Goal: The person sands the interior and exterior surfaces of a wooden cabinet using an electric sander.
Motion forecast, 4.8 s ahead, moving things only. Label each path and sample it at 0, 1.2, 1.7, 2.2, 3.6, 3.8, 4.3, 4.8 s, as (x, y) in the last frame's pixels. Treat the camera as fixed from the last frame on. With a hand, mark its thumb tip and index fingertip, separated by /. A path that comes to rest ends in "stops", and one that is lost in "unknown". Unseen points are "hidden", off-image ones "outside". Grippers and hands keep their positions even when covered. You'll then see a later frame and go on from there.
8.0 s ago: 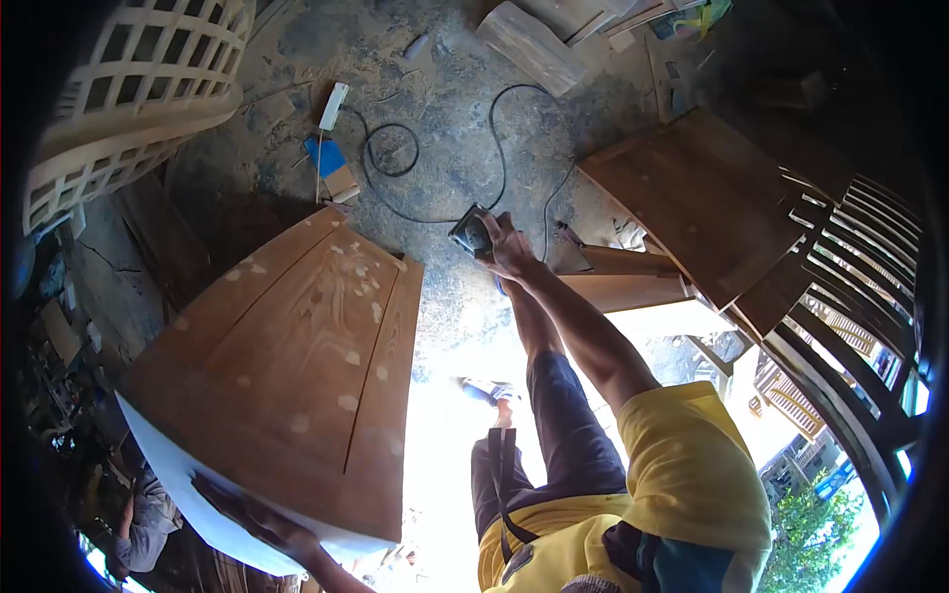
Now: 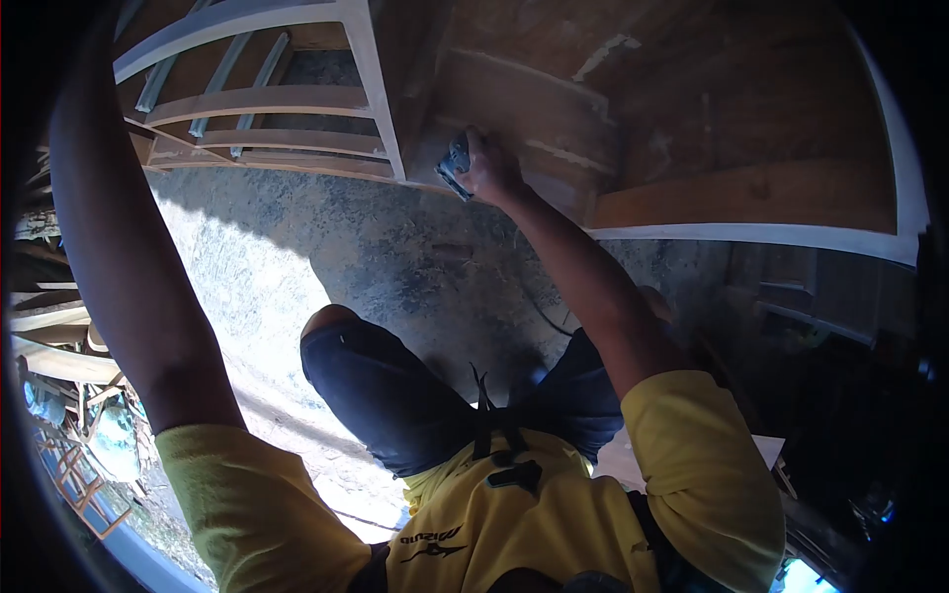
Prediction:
blue electric palm sander: (457, 168) hidden hidden (572, 160) hidden hidden hidden (448, 165)

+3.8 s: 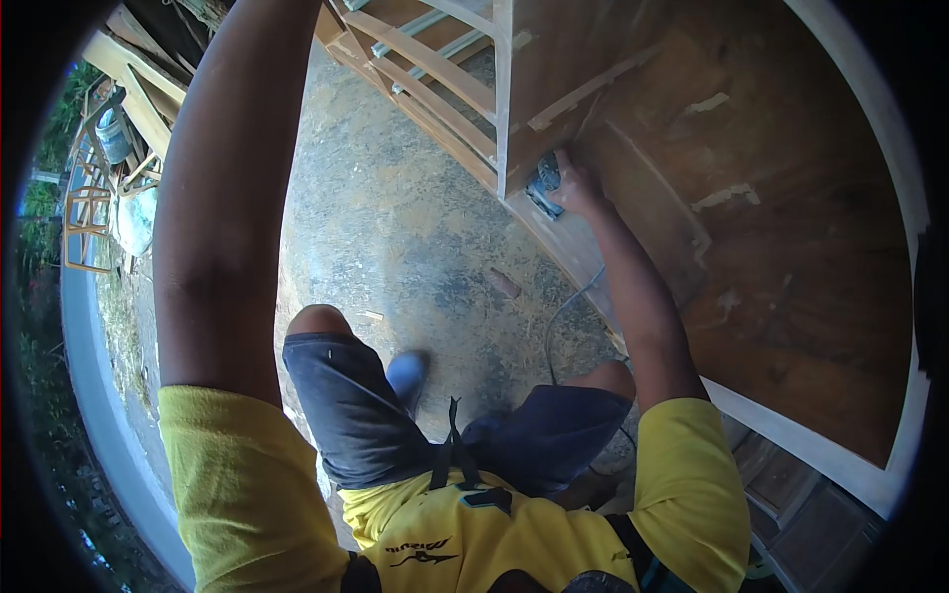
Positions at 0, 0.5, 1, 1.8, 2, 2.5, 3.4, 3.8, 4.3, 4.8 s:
blue electric palm sander: hidden hidden (541, 207) (582, 250) (618, 284) (629, 276) (566, 288) (597, 318) (524, 260) (572, 307)

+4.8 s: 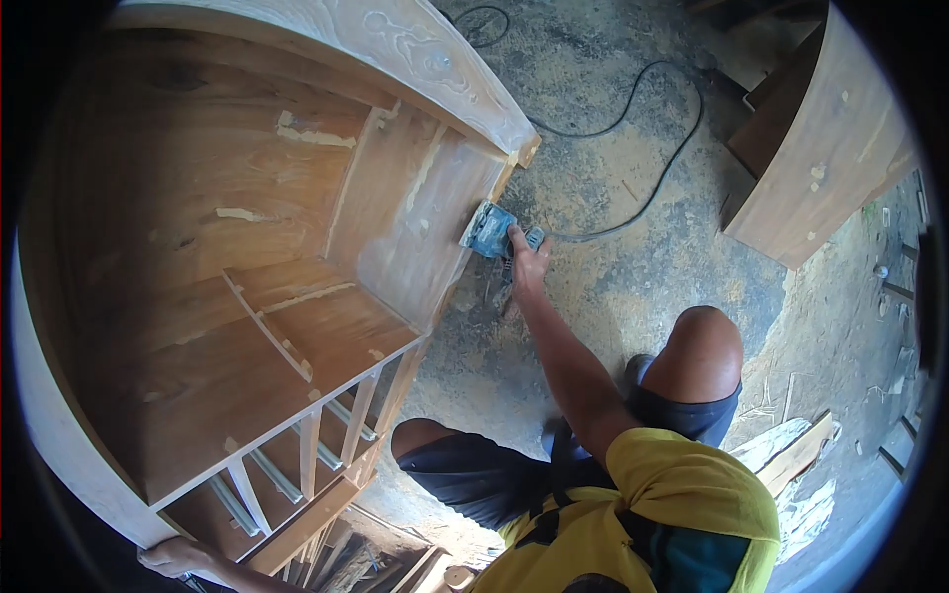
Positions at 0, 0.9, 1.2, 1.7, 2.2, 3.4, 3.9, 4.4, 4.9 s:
blue electric palm sander: (497, 233) (543, 146) (546, 138) (552, 137) (535, 163) (542, 154) (547, 150) (540, 134) (545, 154)
right hand: (515, 226)/(539, 233) (554, 139)/(581, 151) (560, 129)/(582, 140) (566, 131)/(586, 148) (547, 159)/(568, 166) (556, 148)/(583, 164) (562, 143)/(582, 157) (555, 128)/(578, 138) (558, 151)/(574, 162)

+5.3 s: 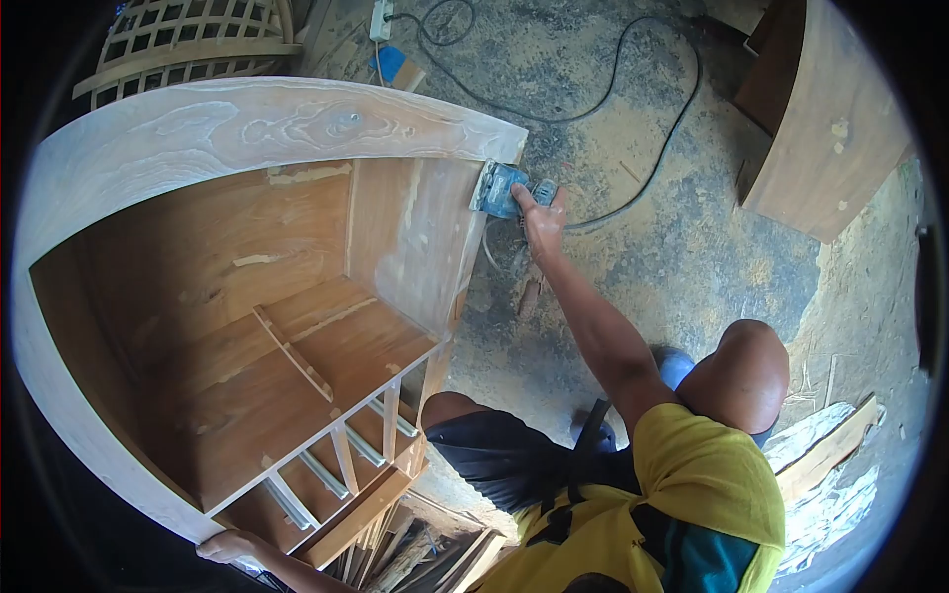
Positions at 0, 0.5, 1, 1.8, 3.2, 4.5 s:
blue electric palm sander: (506, 191) (455, 151) (468, 157) (498, 180) (500, 228) (446, 305)
right hand: (516, 187)/(543, 187) (469, 150)/(523, 133) (479, 155)/(524, 143) (507, 181)/(537, 167) (514, 222)/(527, 224) (452, 326)/(456, 286)

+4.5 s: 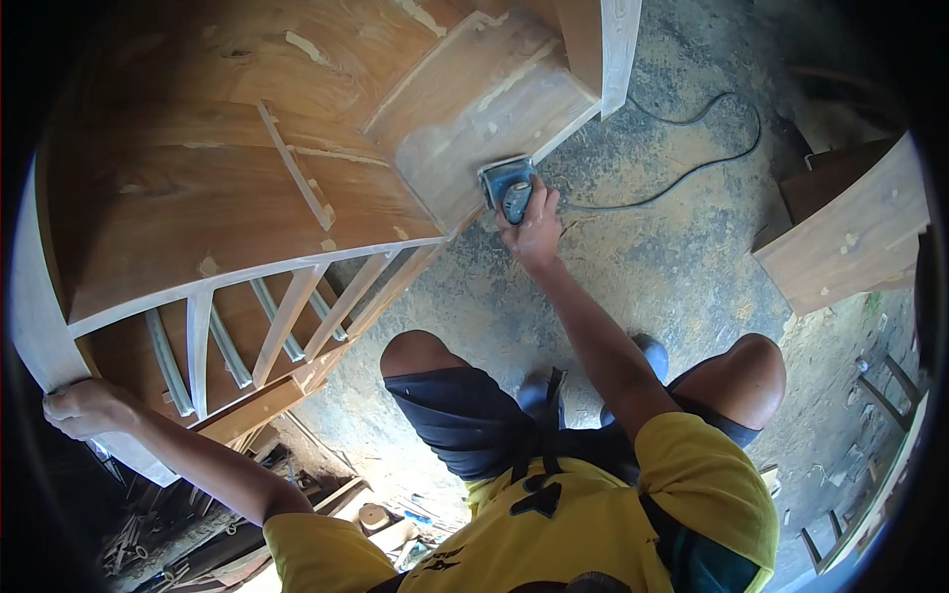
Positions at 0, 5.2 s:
blue electric palm sander: (510, 190) (457, 165)
left hand: (50, 401)/(55, 383) (68, 444)/(75, 435)
right hand: (500, 215)/(534, 176) (454, 174)/(445, 128)

